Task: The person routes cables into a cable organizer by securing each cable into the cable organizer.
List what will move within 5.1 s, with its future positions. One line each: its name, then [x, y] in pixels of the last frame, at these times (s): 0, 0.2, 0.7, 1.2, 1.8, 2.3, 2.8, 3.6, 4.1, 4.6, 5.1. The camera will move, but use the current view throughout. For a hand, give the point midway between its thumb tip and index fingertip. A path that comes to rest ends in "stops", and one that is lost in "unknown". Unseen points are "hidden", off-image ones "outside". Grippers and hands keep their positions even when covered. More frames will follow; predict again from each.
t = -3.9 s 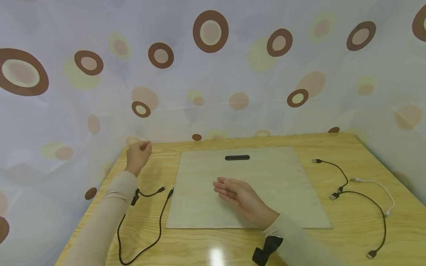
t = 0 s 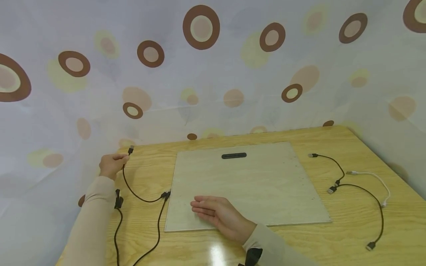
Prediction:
short black USB cable: [131, 191] [130, 190] [131, 187] [139, 188] [153, 193] [164, 196] [170, 194] [178, 194] [185, 191] [205, 182] [229, 183]
left hand: [137, 155] [133, 154] [130, 151] [137, 147] [149, 147] [159, 150] [163, 152] [165, 152] [170, 152] [186, 147] [208, 144]
right hand: [203, 196] [202, 197] [198, 199] [199, 199] [199, 205] [201, 202] [209, 197] [215, 193] [224, 188] [246, 184] [263, 186]

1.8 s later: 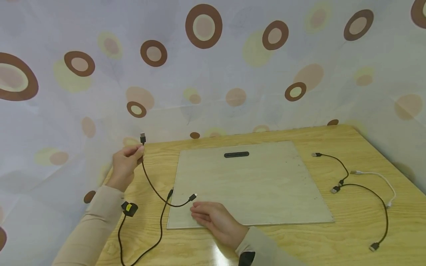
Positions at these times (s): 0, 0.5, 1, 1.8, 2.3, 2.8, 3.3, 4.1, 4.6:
short black USB cable: [156, 191] [167, 194] [172, 192] [180, 193] [187, 189] [207, 180] [231, 181] [248, 182] [251, 182]
left hand: [152, 146] [162, 148] [166, 150] [168, 151] [173, 150] [189, 146] [210, 143] [229, 147] [233, 150]
right hand: [201, 203] [203, 201] [211, 195] [217, 192] [226, 187] [248, 183] [265, 185] [281, 186] [284, 187]

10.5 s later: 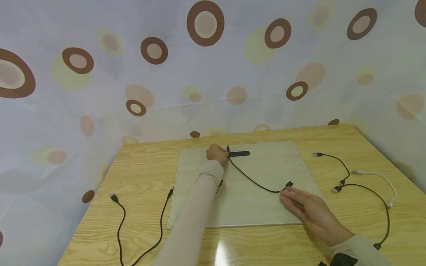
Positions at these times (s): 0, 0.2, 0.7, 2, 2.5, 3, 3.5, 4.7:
left hand: [231, 152] [232, 151] [226, 154] [132, 185] [124, 200] stops
right hand: [290, 187] [289, 186] [276, 187] [235, 189] [222, 194] [219, 196] [218, 196] [185, 191]

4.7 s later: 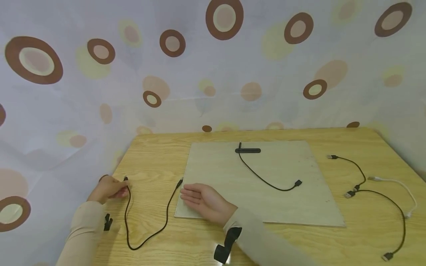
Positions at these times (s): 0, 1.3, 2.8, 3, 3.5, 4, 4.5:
long black USB cable: [142, 245] [141, 247] [143, 249] [142, 250] [146, 252] [145, 252] [145, 249]
right hand: [194, 184] [181, 186] [182, 189] [181, 188] [184, 188] [182, 189] [185, 183]

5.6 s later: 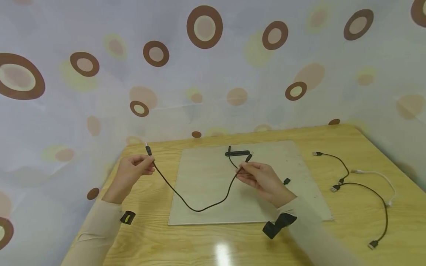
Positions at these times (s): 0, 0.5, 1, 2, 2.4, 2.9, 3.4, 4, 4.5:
long black USB cable: [198, 211] [223, 201] [237, 204] [242, 210] [240, 209] stops
left hand: [163, 158] [195, 148] [214, 143] [237, 147] [239, 150] [238, 153] stops
right hand: [243, 164] [275, 173] [290, 178] [297, 184] [293, 185] stops

